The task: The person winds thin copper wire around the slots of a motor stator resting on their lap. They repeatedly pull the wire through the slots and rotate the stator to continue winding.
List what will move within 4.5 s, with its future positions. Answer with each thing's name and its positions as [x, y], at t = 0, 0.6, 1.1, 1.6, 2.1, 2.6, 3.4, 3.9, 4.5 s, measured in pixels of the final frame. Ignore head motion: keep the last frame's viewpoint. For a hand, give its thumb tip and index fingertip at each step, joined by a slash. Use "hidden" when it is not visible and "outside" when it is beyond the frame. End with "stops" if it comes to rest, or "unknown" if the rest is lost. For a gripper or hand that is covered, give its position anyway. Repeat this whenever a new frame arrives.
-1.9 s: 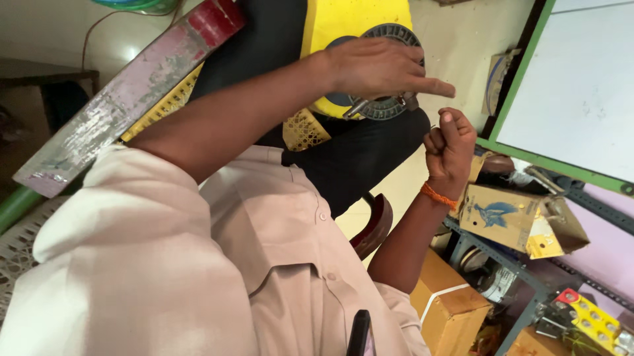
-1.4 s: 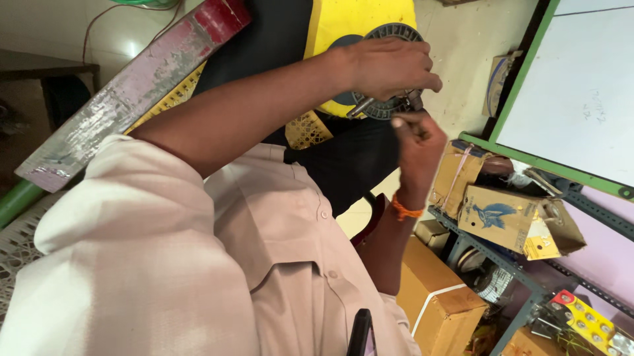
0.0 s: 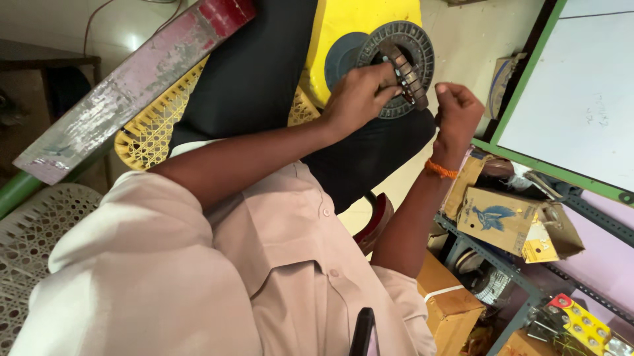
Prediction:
metal motor stator with shaft: [403, 74] [410, 93] [411, 93] [411, 91] [408, 95] [405, 76] stops
thin copper wire: [428, 91] [432, 113] [408, 112] [411, 109] [388, 110] [417, 108] [425, 80] [421, 74] hidden
left hand: [401, 91]/[399, 77] [396, 79]/[458, 79] [402, 77]/[439, 84] [406, 76]/[452, 76] [397, 87]/[435, 100] [390, 106]/[388, 93] [398, 97]/[392, 88] [389, 96]/[380, 93] [406, 92]/[445, 95]
right hand: [440, 86]/[438, 88] [442, 117]/[441, 116] [406, 119]/[410, 118] [410, 119]/[413, 114] [390, 121]/[391, 108] [427, 117]/[427, 118] [437, 72]/[437, 73] [433, 71]/[434, 72] [440, 114]/[436, 115]

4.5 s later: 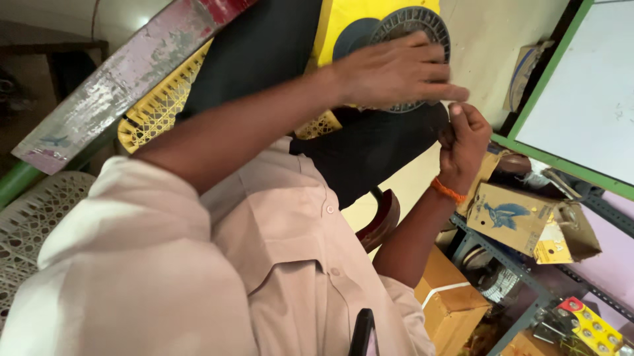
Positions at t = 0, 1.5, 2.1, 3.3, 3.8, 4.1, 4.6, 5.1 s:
metal motor stator with shaft: [414, 65] [418, 62] [417, 64] [422, 85] [418, 63] [418, 64] [419, 64] [423, 81]
thin copper wire: hidden [439, 73] [445, 88] [392, 112] [429, 101] [440, 69] [437, 76] [453, 100]
left hand: [419, 83]/[462, 87] [406, 88]/[401, 80] [416, 94]/[426, 82] [397, 91]/[414, 102] [400, 103]/[403, 92] [410, 85]/[401, 81] [414, 76]/[411, 70] [428, 76]/[488, 71]
right hand: [456, 106]/[451, 108] [449, 70]/[453, 76] [459, 83]/[456, 87] [392, 115]/[397, 117] [437, 111]/[440, 112] [452, 63]/[455, 66] [448, 74]/[446, 74] [467, 97]/[462, 101]

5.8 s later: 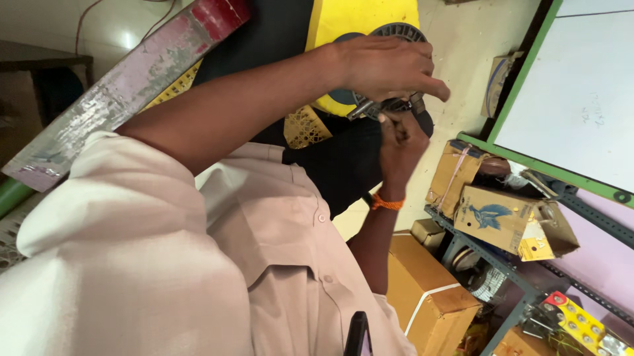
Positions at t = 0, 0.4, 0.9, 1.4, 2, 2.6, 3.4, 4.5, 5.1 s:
metal motor stator with shaft: [406, 97] [401, 82] [402, 75] [403, 75] [406, 96] [406, 98] [403, 93] [405, 73] [407, 95]
thin copper wire: [382, 112] [385, 127] [422, 80] [422, 77] [441, 110] [401, 116] [385, 113] [421, 83] [433, 124]
left hand: [400, 100]/[444, 94] [376, 103]/[380, 101] [392, 98]/[386, 93] [393, 90]/[388, 89] [403, 88]/[449, 94] [403, 86]/[443, 88] [391, 93]/[426, 104] [397, 95]/[396, 86] [403, 83]/[462, 83]
right hand: [380, 116]/[384, 115] [384, 141]/[387, 141] [432, 74]/[434, 75] [432, 72]/[431, 73] [452, 111]/[448, 111] [399, 124]/[403, 123] [385, 122]/[388, 111] [428, 81]/[430, 83] [445, 111]/[441, 114]

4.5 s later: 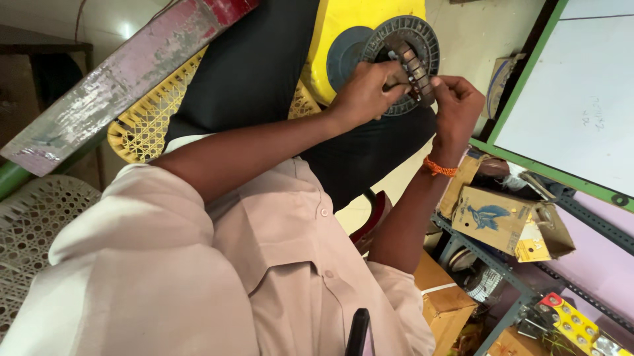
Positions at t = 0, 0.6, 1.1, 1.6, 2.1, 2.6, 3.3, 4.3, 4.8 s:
metal motor stator with shaft: [411, 69] [413, 91] [412, 92] [410, 75] [404, 67] [410, 71] [413, 91] [412, 92] [408, 72]
thin copper wire: [427, 80] [438, 121] [392, 109] [394, 125] [426, 74] [435, 100] [422, 116] [378, 113] [407, 124]
left hand: [403, 92]/[402, 82] [410, 79]/[469, 80] [409, 85]/[447, 87] [380, 105]/[385, 100] [394, 93]/[387, 93] [408, 91]/[414, 77] [417, 80]/[473, 77] [399, 80]/[439, 96] [385, 110]/[387, 102]
right hand: [434, 79]/[435, 81] [450, 109]/[446, 111] [391, 117]/[397, 116] [400, 137]/[403, 138] [439, 65]/[443, 68] [445, 101]/[442, 102] [427, 128]/[426, 126] [381, 120]/[381, 113] [416, 135]/[419, 133]

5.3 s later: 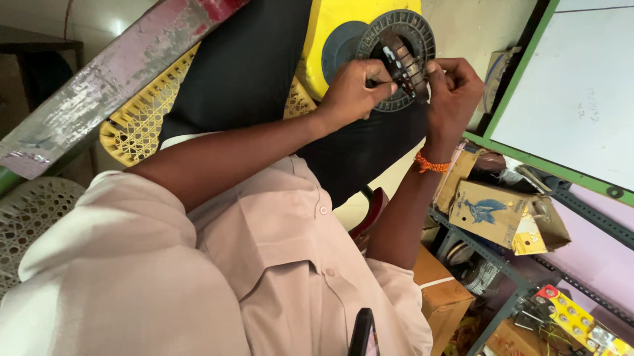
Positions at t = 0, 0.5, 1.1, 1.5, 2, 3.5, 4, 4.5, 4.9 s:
metal motor stator with shaft: [403, 65] [403, 58] [411, 88] [412, 85] [405, 64] [408, 90] [406, 69] stops
thin copper wire: [421, 71] [421, 88] [421, 109] [379, 116] [429, 89] [400, 108] [384, 120] [425, 72] [427, 83]
left hand: [394, 86]/[386, 89] [409, 92]/[451, 93] [409, 74]/[471, 69] [382, 91]/[395, 100] [398, 96]/[396, 88] [406, 72]/[470, 72] [381, 94]/[388, 94] [397, 88]/[394, 82] [401, 85]/[399, 78]
right hand: [432, 64]/[433, 68] [448, 100]/[443, 106] [423, 116]/[425, 116] [376, 124]/[382, 121] [440, 86]/[443, 91] [398, 116]/[402, 113] [383, 132]/[389, 128] [437, 60]/[441, 69] [436, 79]/[437, 83]

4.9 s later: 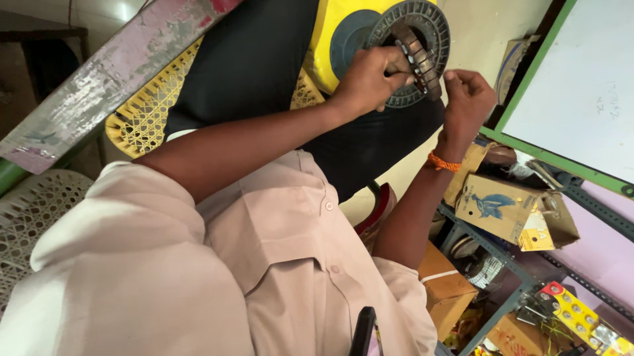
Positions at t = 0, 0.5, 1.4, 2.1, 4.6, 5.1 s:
metal motor stator with shaft: [416, 60] [426, 86] [424, 70] [414, 67] [413, 61] [413, 61]
thin copper wire: [439, 75] [455, 110] hidden hidden hidden hidden
left hand: [412, 77]/[410, 70] [416, 67]/[481, 78] [410, 91]/[434, 91] [373, 60]/[386, 66] unknown
right hand: [448, 70]/[449, 75] [476, 112]/[470, 115] [379, 121]/[386, 120] [344, 337]/[320, 316] [315, 332]/[318, 329] [416, 196]/[417, 181]

